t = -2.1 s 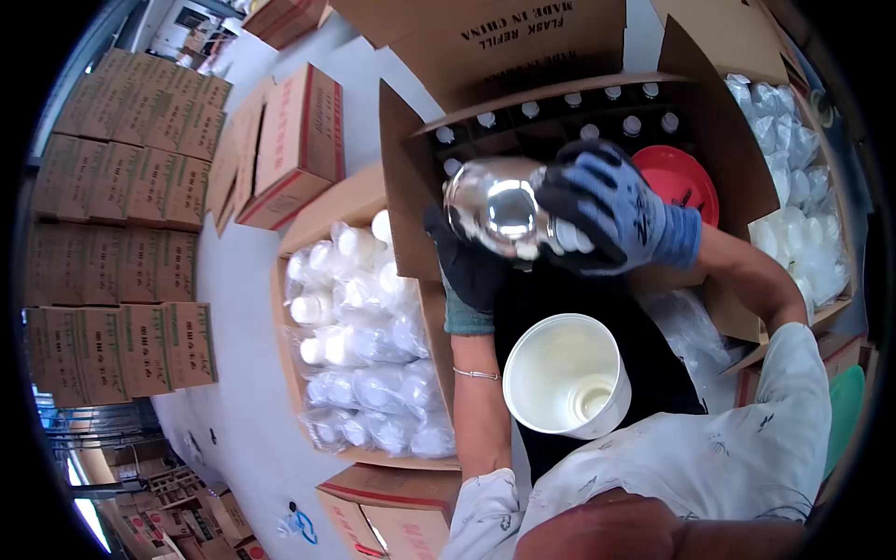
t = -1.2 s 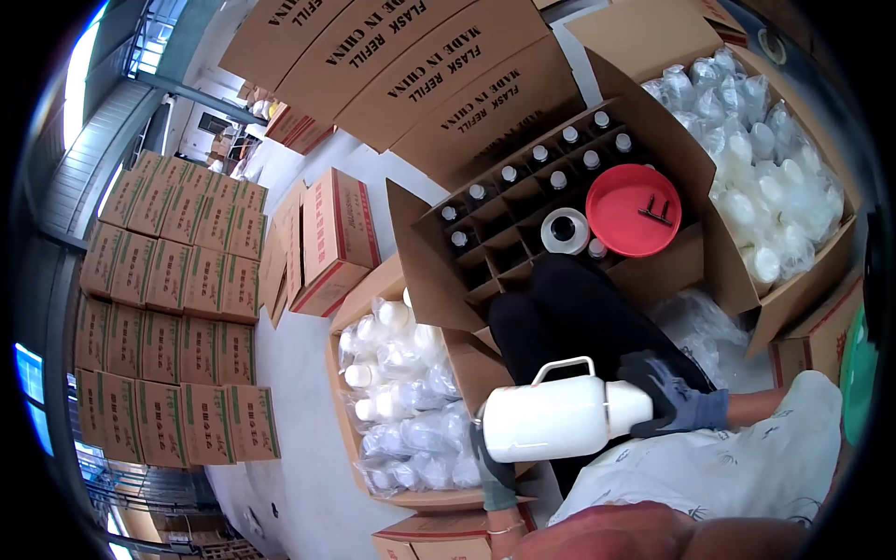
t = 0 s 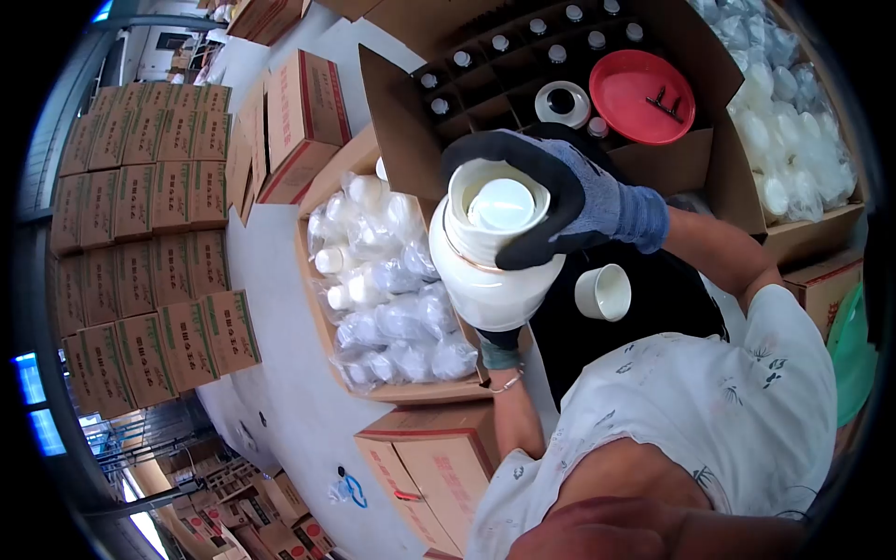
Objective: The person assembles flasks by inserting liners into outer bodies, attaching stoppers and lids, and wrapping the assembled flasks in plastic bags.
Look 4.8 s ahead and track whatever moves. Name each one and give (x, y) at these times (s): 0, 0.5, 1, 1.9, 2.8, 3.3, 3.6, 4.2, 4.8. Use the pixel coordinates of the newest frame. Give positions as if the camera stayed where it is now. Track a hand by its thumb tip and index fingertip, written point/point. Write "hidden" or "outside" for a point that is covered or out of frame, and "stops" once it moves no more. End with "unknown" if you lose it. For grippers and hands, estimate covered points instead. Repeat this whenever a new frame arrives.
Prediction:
silver glass flask liner: (501, 207) (485, 227) (500, 267) hidden hidden hidden hidden hidden hidden
white flask body with handle: (494, 258) (490, 268) (489, 297) (493, 293) (573, 263) (562, 246) (562, 246) (562, 246) (575, 251)
white cup lid: (603, 293) (603, 293) (603, 293) (542, 263) (619, 316) stops
white round flask base: (561, 105) (561, 105) (561, 105) (561, 105) (557, 105) (489, 97) (446, 96) (413, 91) (541, 192)
left hand: (502, 290)/(473, 271) (509, 291)/(482, 274) (499, 304)/(474, 288) (483, 300)/(461, 285) (544, 215)/(541, 213) (458, 143)/(452, 127) (516, 103)/(473, 59) (516, 126)/(460, 81) (537, 226)/(532, 191)
right hand: (508, 268)/(460, 165) (491, 297)/(436, 201) (515, 327)/(455, 236) (564, 299)/(564, 243) (553, 127)/(550, 117) (507, 101)/(481, 68) (460, 68)/(447, 81) (459, 96)/(452, 85) (523, 164)/(504, 152)

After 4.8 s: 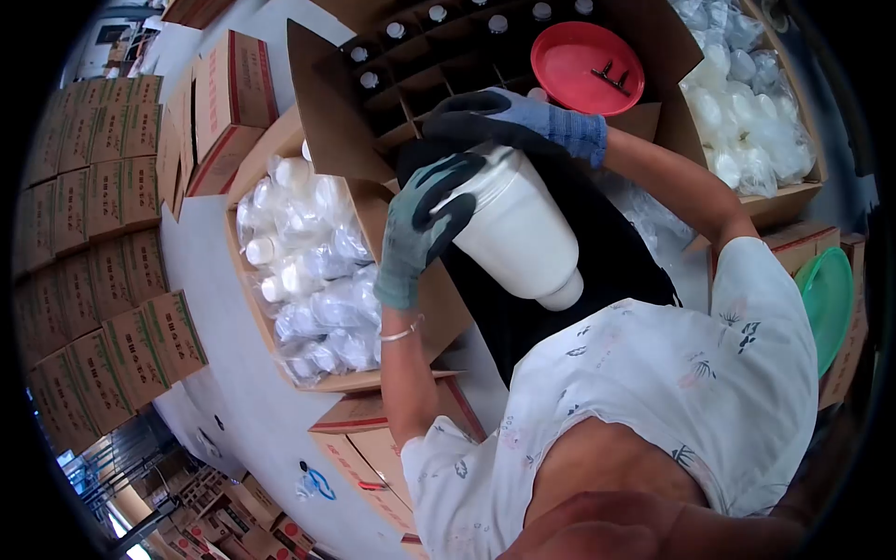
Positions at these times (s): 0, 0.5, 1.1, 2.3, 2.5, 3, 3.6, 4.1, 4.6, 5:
white flask body with handle: (515, 227) (535, 240) (583, 254) (571, 242) (570, 207) (559, 212) (563, 181) (567, 195) (559, 162) (470, 170)
white cup lid: (560, 290) (565, 291) (516, 318) (514, 299) (510, 298) (499, 293) (505, 283) (510, 273) (467, 261) (427, 250)
white round flask base: (476, 165) (494, 184) (633, 208) (612, 198) (622, 171) (626, 155) (630, 131) (660, 138) (645, 111) (568, 61)
left hand: (474, 205)/(467, 167) (515, 218)/(479, 172) (525, 253)/(522, 237) (504, 240)/(511, 223) (509, 230)/(507, 196) (496, 213)/(502, 188) (519, 193)/(513, 161) (520, 185)/(518, 163) (500, 145)/(499, 124) (393, 153)/(397, 141)
right hand: (457, 137)/(436, 125) (465, 176)/(440, 174) (611, 189)/(586, 158) (608, 233)/(564, 157) (602, 138)/(572, 109) (609, 151)/(564, 111) (602, 112)/(563, 99) (622, 135)/(579, 88) (614, 93)/(573, 70) (552, 95)/(493, 49)

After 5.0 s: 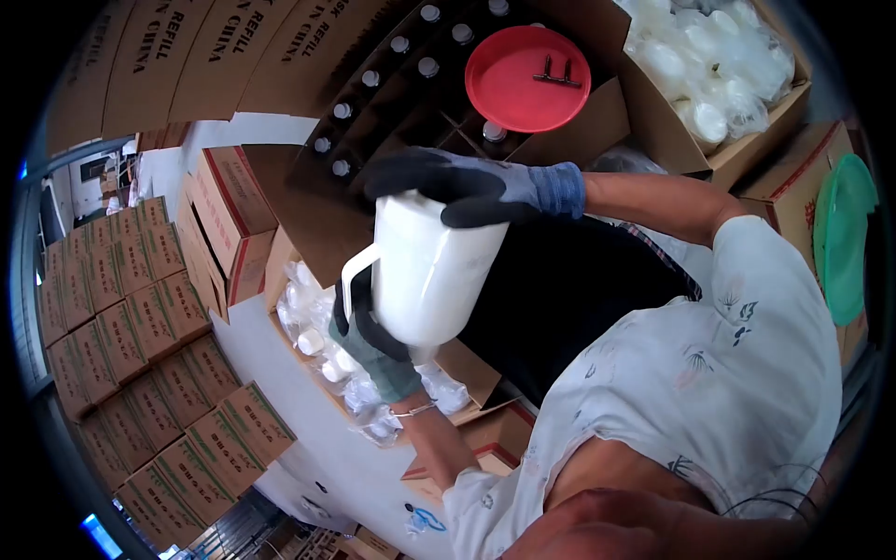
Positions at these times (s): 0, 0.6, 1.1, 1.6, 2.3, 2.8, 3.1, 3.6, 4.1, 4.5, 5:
white flask body with handle: (431, 273) (415, 315) (425, 316) (450, 307) (453, 290) (545, 294) (540, 300) stops
white cup lid: (421, 351) hidden hidden hidden (341, 332) (464, 262) stops
white round flask base: (431, 203) (401, 267) (411, 275) (441, 276) hidden hidden hidden hidden hidden hidden hidden
black pronged key tool: (557, 74) (533, 68) (380, 293) (410, 324) (506, 73) (539, 66) stops
clear plastic bag: hidden hidden hidden hidden hidden hidden (326, 344) (267, 361) (267, 259) (289, 205) (333, 175)
left hand: (359, 293)/(361, 274) (353, 328)/(359, 314) (356, 318)/(368, 308) (379, 324)/(386, 315) (380, 336)/(370, 312) (322, 337)/(306, 332) (316, 335)/(313, 339) (296, 351)/(291, 339) (330, 347)/(264, 338) (322, 238)/(310, 226) (364, 212)/(341, 189)
right hand: (443, 228)/(381, 192) (535, 72)/(529, 67) (403, 271)/(360, 278) (423, 300)/(380, 306) (488, 72)/(493, 78) (406, 293)/(391, 285) (376, 194)/(373, 195) (306, 281)/(285, 263) (235, 167)/(237, 177) (277, 151)/(266, 144) (366, 139)/(344, 131)

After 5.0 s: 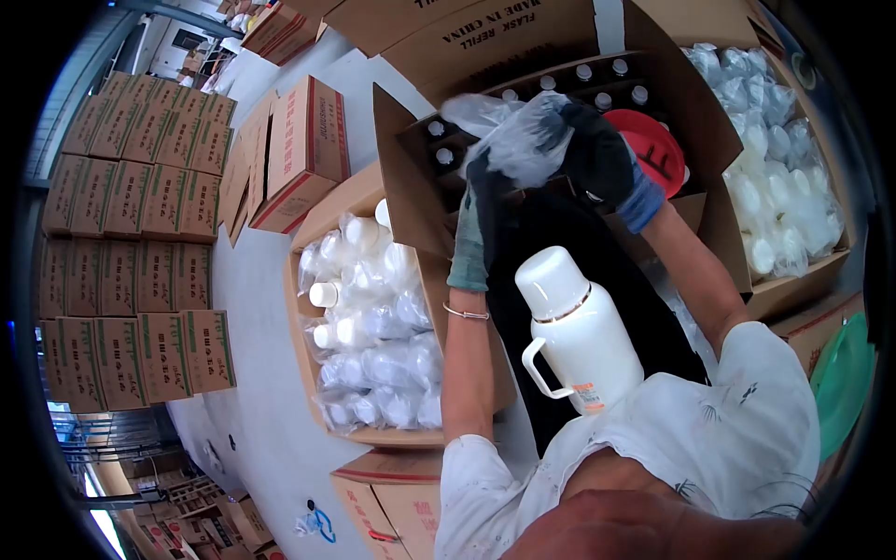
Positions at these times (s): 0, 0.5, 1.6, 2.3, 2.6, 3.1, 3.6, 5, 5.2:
white flask body with handle: (588, 349) (588, 349) (567, 375) (320, 301) (339, 290) (342, 290) (342, 290) hidden hidden
white cup lid: (552, 281) (552, 281) (514, 309) (297, 323) hidden hidden hidden hidden hidden
clear plastic bag: (512, 136) (476, 196) (550, 367) (312, 306) (337, 289) (341, 290) (341, 290) hidden hidden
white cup lid: (322, 294) (322, 294) (322, 294) (322, 294) (322, 294) (315, 297) (280, 297) (402, 338) (402, 338)
white flask body with handle: (346, 294) (346, 294) (346, 294) (346, 294) (346, 294) (346, 294) (346, 294) (277, 294) (373, 279)
left hand: (502, 186)/(486, 158) (440, 262)/(436, 244) (521, 389)/(502, 366) (337, 316)/(333, 313) (362, 294)/(361, 296) (302, 301)/(301, 304) (285, 290)/(263, 306) (275, 300)/(237, 306) (326, 337)/(297, 342)
right hand: (564, 125)/(547, 110) (548, 225)/(530, 184) (658, 395)/(639, 382) (380, 318)/(357, 301) (400, 286)/(380, 274) (392, 279)/(382, 272) (392, 278)/(379, 268) (380, 288)/(370, 264) (357, 230)/(356, 231)

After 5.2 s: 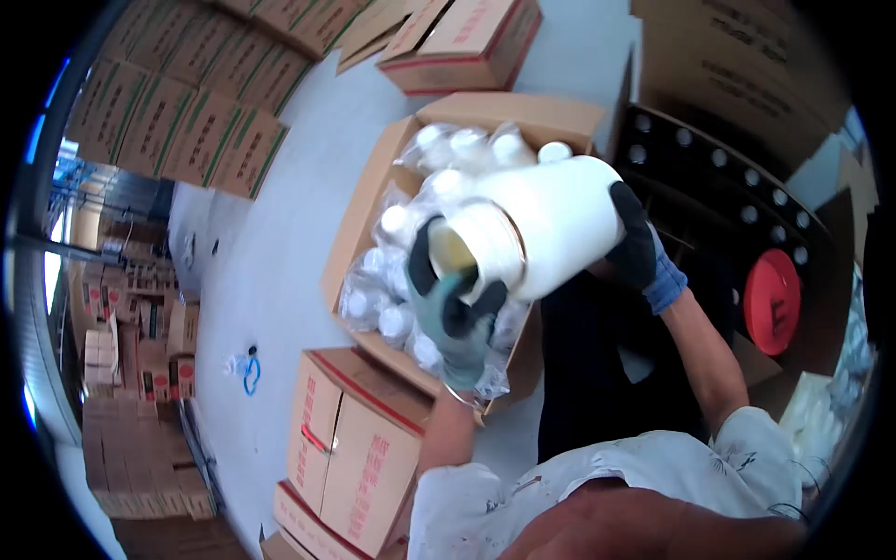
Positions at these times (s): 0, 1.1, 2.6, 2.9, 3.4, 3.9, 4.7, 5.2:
white flask body with handle: (539, 227) (669, 408) (650, 394) (650, 394) (650, 394) (650, 394) (650, 394) (669, 423)
white round flask base: hidden (703, 371) (698, 240) (708, 251) (703, 226) stops
silver glass flask liner: (637, 154) (637, 154) (637, 154) (637, 154) (637, 154) (634, 156) (734, 269) (650, 381)
left hand: (505, 282)/(467, 265) (679, 372)/(693, 349) (680, 243)/(707, 235) (707, 298)/(731, 252) (672, 254)/(674, 216) (673, 247)/(670, 207) (679, 277)/(685, 222) (659, 401)/(650, 340)
right hand: (616, 191)/(589, 180) (732, 403)/(736, 386) (721, 284)/(733, 239) (741, 240)/(717, 228) (703, 215)/(710, 212) (630, 161)/(629, 135) (760, 336)/(807, 303) (706, 467)/(738, 428)

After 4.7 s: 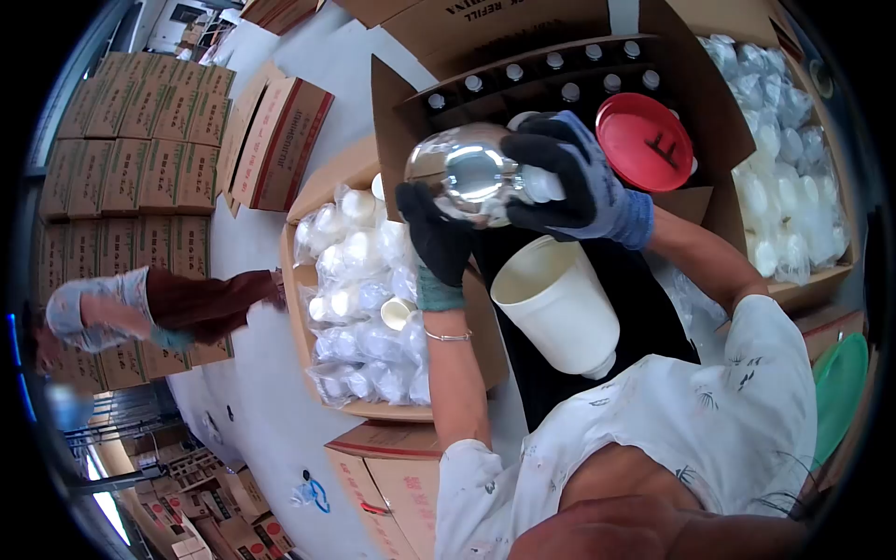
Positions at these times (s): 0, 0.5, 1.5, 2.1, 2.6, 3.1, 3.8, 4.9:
white flask body with handle: (557, 307) (571, 331) (492, 306) (566, 301) (557, 295) (557, 295) (571, 326) (610, 340)
white round flask base: (524, 123) (524, 123) (524, 123) (524, 123) (528, 138) (487, 141) (550, 285) (657, 302)
silver glass flask liner: (473, 176) (489, 314) (501, 264) (529, 272) (551, 278) (551, 278) hidden hidden
left hand: (475, 213)/(409, 183) (500, 326)/(461, 284) (480, 318)/(466, 305) (536, 278)/(540, 252) (509, 208)/(494, 182) (519, 169)/(494, 127) (550, 312)/(540, 267) (550, 332)/(557, 319)
right hand: (515, 211)/(506, 144) (641, 345)/(637, 290) (506, 327)/(487, 237) (622, 284)/(607, 257) (529, 148)/(505, 135) (510, 148)/(482, 133) (526, 267)/(507, 242) (651, 299)/(628, 268)

